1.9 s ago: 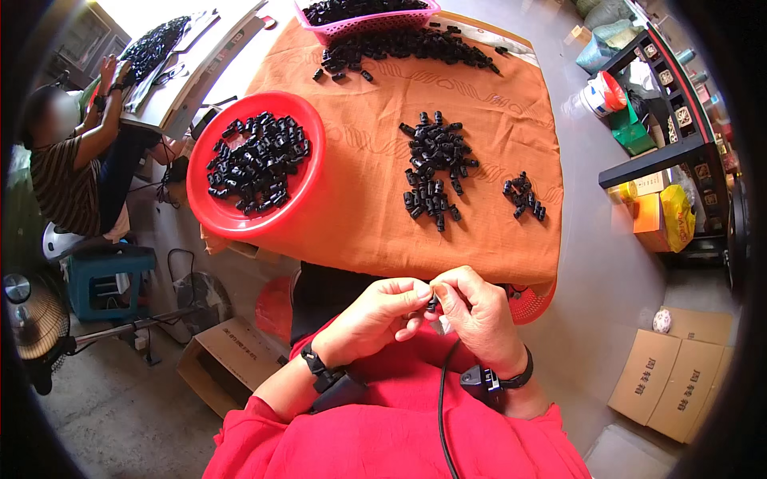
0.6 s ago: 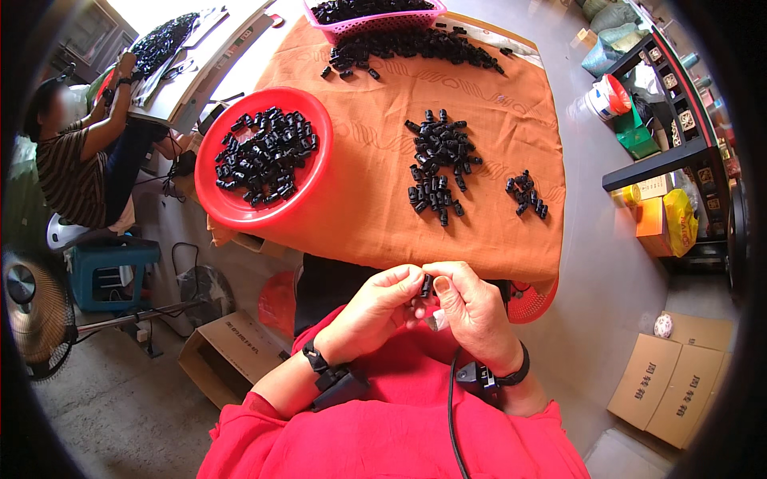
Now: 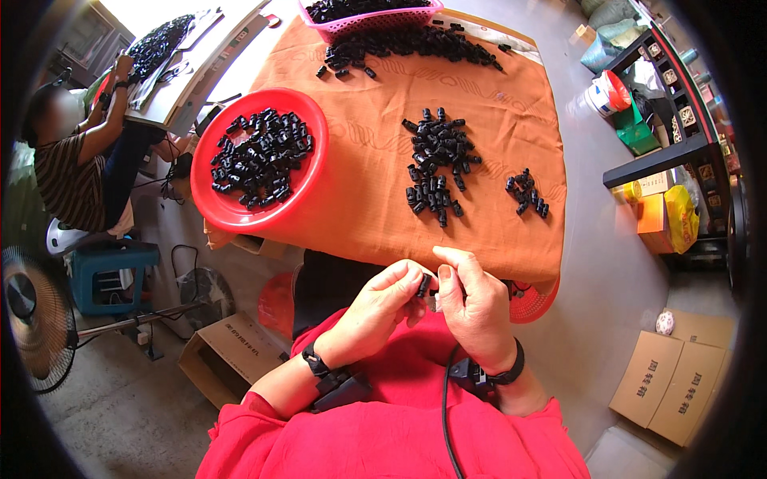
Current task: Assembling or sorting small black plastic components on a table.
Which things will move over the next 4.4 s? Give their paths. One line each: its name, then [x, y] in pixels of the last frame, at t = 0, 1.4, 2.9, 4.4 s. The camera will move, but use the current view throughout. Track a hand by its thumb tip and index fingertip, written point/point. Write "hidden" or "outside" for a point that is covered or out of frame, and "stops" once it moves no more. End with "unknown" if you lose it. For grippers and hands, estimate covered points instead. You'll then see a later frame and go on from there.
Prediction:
small metal blade with blue-white wrap: [436, 302] [427, 292] [428, 289] [427, 283]
right hand: [442, 270]/[441, 254] [436, 265]/[438, 246] [436, 262]/[438, 243] [437, 252]/[435, 241]

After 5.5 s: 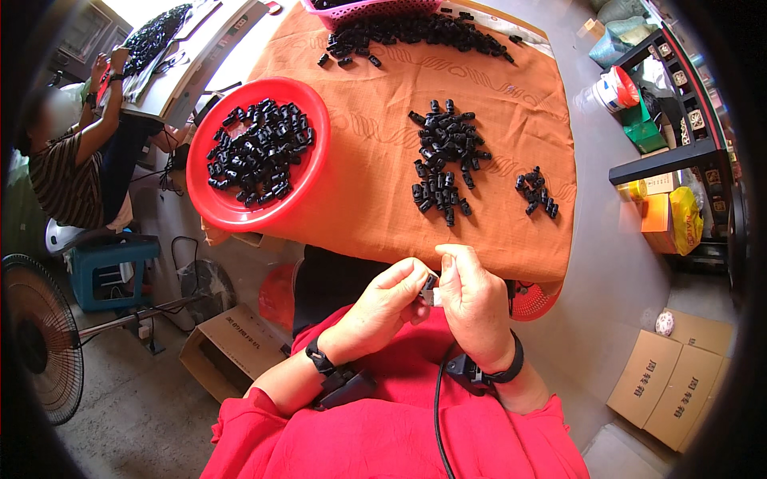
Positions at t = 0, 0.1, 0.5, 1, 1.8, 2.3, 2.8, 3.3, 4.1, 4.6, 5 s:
small metal blade with blue-white wrap: [431, 297] [431, 297] [431, 297] [432, 297] [432, 298] [432, 299] [432, 300] [458, 289] [443, 316] [441, 317] [445, 322]
right hand: [444, 265]/[445, 253] [444, 265]/[444, 253] [444, 265]/[443, 256] [444, 265]/[443, 255] [444, 267]/[443, 258] [444, 267]/[444, 258] [444, 268]/[443, 260] [475, 251]/[470, 241] [440, 278]/[440, 278] [439, 282]/[442, 275] [436, 292]/[442, 278]

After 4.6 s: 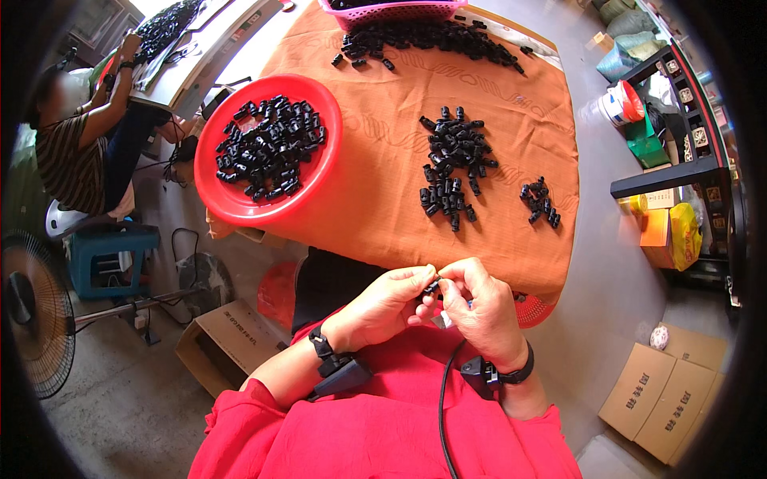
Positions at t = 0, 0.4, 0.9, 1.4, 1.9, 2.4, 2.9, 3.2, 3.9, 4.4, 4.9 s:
small black plastic component: [430, 287] [432, 289] [440, 277] [441, 276] [433, 265] hidden hidden hidden hidden hidden hidden
small metal blade with blue-white wrap: [443, 320] [447, 325] [449, 319] [454, 312] [454, 296] [474, 248] [471, 251] [470, 254] [472, 250] [469, 214] [466, 181]
pile of black plastic components: [453, 164] [453, 164] [453, 164] [453, 164] [453, 164] [453, 164] [453, 164] [453, 164] [453, 164] [455, 175] [446, 194]
left hand: [429, 267]/[439, 286] [431, 271]/[440, 294] [422, 254]/[441, 269] [438, 244]/[441, 270] [432, 232]/[443, 258] [287, 151]/[286, 156] [331, 162]/[334, 139] [429, 158]/[433, 138] [420, 145]/[426, 127] [454, 139]/[460, 115] [442, 175]/[447, 158]
right hand: [443, 285]/[446, 278] [439, 295]/[447, 281] [442, 287]/[453, 280] [452, 274]/[453, 264] [447, 250]/[441, 245] [473, 221]/[470, 223] [471, 225]/[471, 224] [470, 226]/[469, 226] [474, 219]/[467, 223] [484, 150]/[487, 136] [465, 178]/[463, 162]

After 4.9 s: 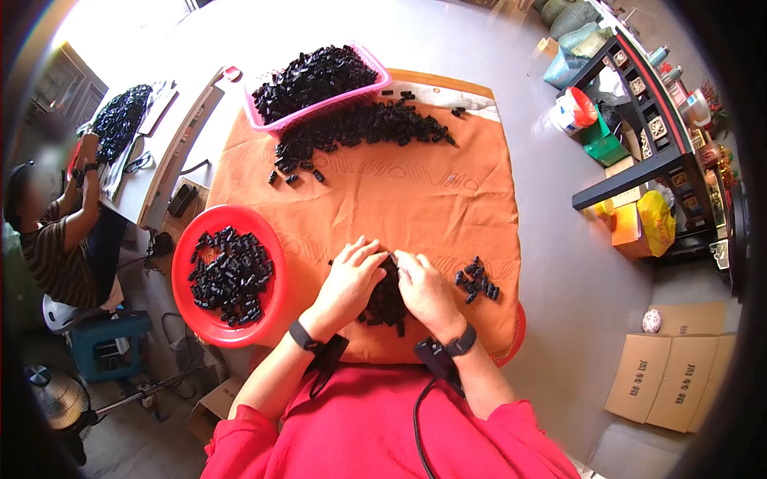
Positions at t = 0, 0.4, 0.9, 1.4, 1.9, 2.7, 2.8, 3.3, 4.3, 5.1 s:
small metal blade with blue-white wrap: [404, 274] [425, 276] [447, 285] [447, 302] [416, 333] [416, 358] [416, 359] [405, 375] [401, 387] [403, 392]
small black plastic component: hidden hidden hidden hidden [372, 350] [385, 356] [387, 356] [383, 366] [381, 374] [383, 378]
left hand: [381, 274]/[384, 255] [354, 266]/[355, 243] [348, 290]/[352, 272] [380, 293]/[376, 285] [366, 340]/[383, 335] [370, 355]/[386, 347] [369, 355]/[382, 348] [373, 359]/[378, 362] [372, 367]/[385, 371] [372, 367]/[388, 371]
right hand: [402, 272]/[400, 256] [422, 271]/[420, 259] [436, 283]/[430, 274] [435, 302]/[428, 291] [402, 340]/[403, 317] [393, 360]/[396, 350] [393, 360]/[397, 351] [390, 375]/[392, 360] [382, 405]/[392, 356] [387, 390]/[387, 371]

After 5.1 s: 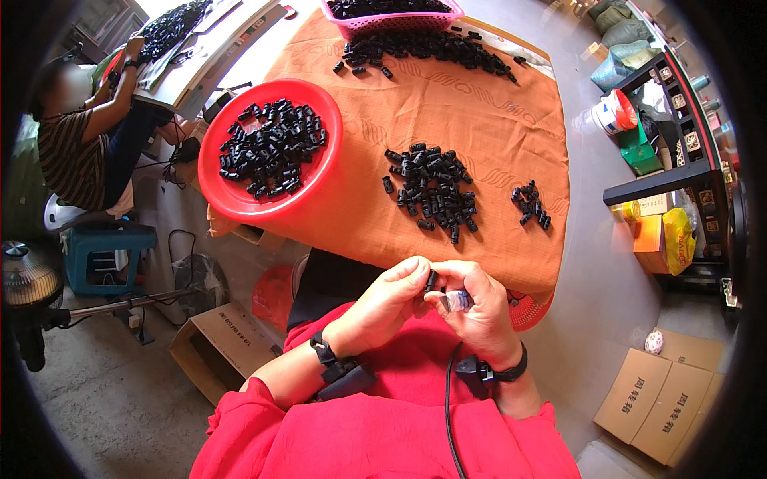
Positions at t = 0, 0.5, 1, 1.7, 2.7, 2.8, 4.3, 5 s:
small metal blade with blue-white wrap: [454, 301] [447, 282] [440, 273] [425, 282] [427, 287] [430, 288] [456, 272] [469, 266]
small black plastic component: [431, 280] [425, 278] [419, 266] [425, 269] [425, 276] [426, 276] [415, 266] hidden
left hand: [421, 264]/[436, 275] [417, 262]/[431, 277] [410, 251]/[426, 263] [414, 257]/[427, 270] [416, 263]/[425, 278] [417, 264]/[425, 279] [411, 252]/[425, 268] [428, 229]/[420, 219]
right hand: [434, 296]/[440, 269] [452, 275]/[454, 274] [446, 269]/[447, 266] [438, 261]/[443, 236] [439, 269]/[442, 244] [441, 268]/[445, 244] [467, 249]/[465, 237] [483, 242]/[476, 238]

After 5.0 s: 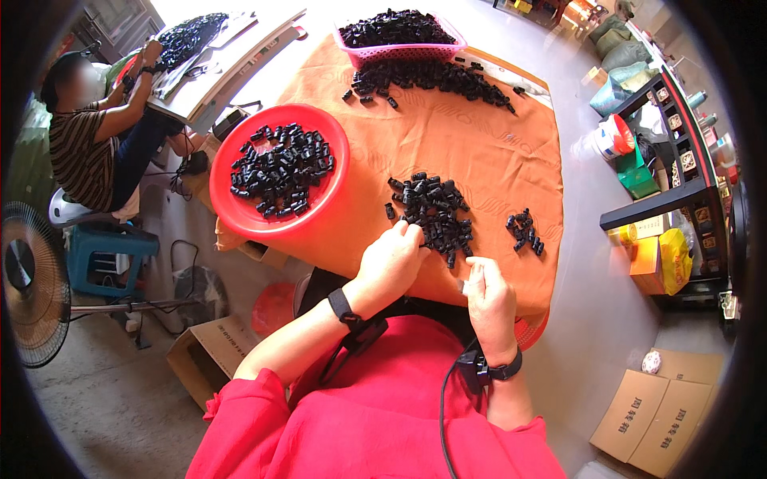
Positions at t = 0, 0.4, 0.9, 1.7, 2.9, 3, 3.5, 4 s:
small metal blade with blue-white wrap: [464, 289] [462, 298] [451, 316] [445, 318] [435, 336] [434, 335] [443, 325] [430, 330]
small black plastic component: hidden [444, 266] [452, 280] [449, 285] [437, 299] stops
left hand: [426, 253]/[419, 243] [436, 260]/[439, 274] [431, 267]/[442, 281] [427, 269]/[435, 278] [434, 287]/[439, 292] [432, 285]/[440, 292] [430, 280]/[439, 290] [426, 279]/[442, 289]
right hand: [478, 266]/[471, 263] [474, 274]/[466, 259] [457, 291]/[460, 275] [452, 298]/[460, 280] [434, 314]/[442, 279] [436, 313]/[441, 281] [451, 297]/[452, 279] [437, 306]/[440, 276]

